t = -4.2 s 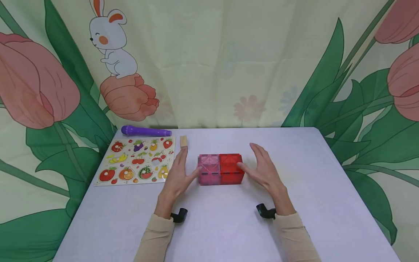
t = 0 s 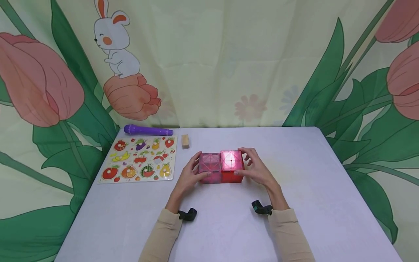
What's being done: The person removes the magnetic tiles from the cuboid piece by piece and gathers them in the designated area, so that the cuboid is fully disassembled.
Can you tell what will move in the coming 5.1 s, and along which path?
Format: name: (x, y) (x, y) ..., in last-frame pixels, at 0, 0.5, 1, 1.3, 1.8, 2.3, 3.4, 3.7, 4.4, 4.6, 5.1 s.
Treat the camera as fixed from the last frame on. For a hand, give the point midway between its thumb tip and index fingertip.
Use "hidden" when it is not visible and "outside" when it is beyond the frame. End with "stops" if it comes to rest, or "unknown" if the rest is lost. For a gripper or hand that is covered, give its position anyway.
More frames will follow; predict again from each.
red square magnetic tile: (232, 160) (232, 160) (233, 156) (234, 155) (238, 152) (245, 146) (251, 140) stops
right hand: (238, 160) (239, 159) (241, 159) (241, 157) (246, 152) (252, 145) (259, 139) stops

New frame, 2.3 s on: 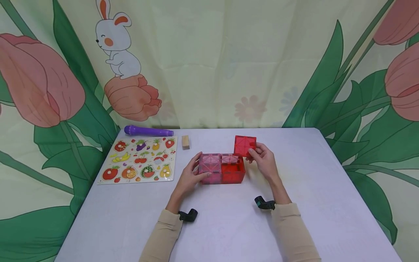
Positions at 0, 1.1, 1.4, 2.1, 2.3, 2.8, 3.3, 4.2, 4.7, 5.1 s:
red square magnetic tile: (245, 146) (251, 141) stops
right hand: (252, 146) (259, 140) (259, 140) (258, 141) (258, 141) (258, 141) (257, 142) (257, 142) (257, 138) (257, 137)

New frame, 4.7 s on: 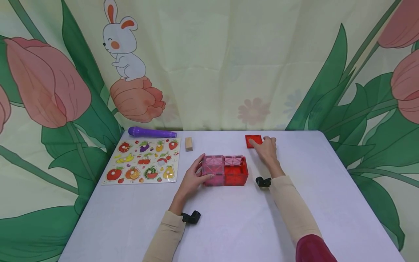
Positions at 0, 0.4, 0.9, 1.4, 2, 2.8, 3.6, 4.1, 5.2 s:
right hand: (260, 140) (260, 140) (256, 141) (251, 149) (245, 160) (246, 162) (252, 162) (256, 164) (258, 166)

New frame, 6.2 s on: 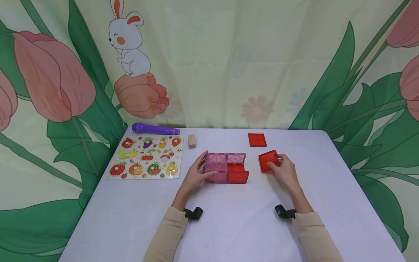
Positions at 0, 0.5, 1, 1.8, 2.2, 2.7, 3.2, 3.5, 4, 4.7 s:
red square magnetic tile: (269, 161) (276, 156) (280, 153) (280, 146) (280, 142) stops
right hand: (277, 159) (284, 155) (288, 151) (287, 147) (286, 144) (284, 143) (283, 143) (283, 142) (285, 139) (278, 141)

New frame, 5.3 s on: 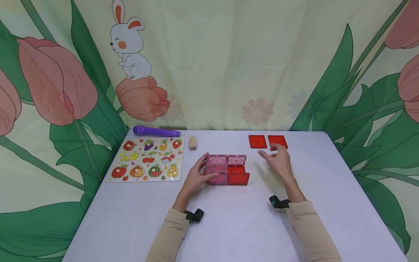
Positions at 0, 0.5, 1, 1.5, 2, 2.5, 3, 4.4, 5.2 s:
red square magnetic tile: (238, 179) (238, 179) (238, 179) (238, 179) (239, 180) (239, 179) (239, 180) (249, 180) (260, 175)
right hand: (268, 148) (260, 150) (253, 160) (246, 175) (245, 180) (245, 181) (245, 184) (255, 183) (267, 178)

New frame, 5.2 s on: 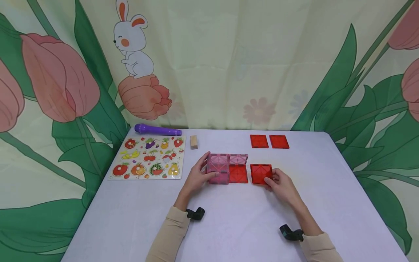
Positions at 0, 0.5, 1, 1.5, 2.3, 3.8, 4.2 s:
red square magnetic tile: (261, 174) (272, 168) (285, 161) (297, 157) (304, 152) (301, 143) (299, 142)
right hand: (268, 177) (279, 172) (294, 164) (305, 161) (315, 155) (310, 145) (309, 145)

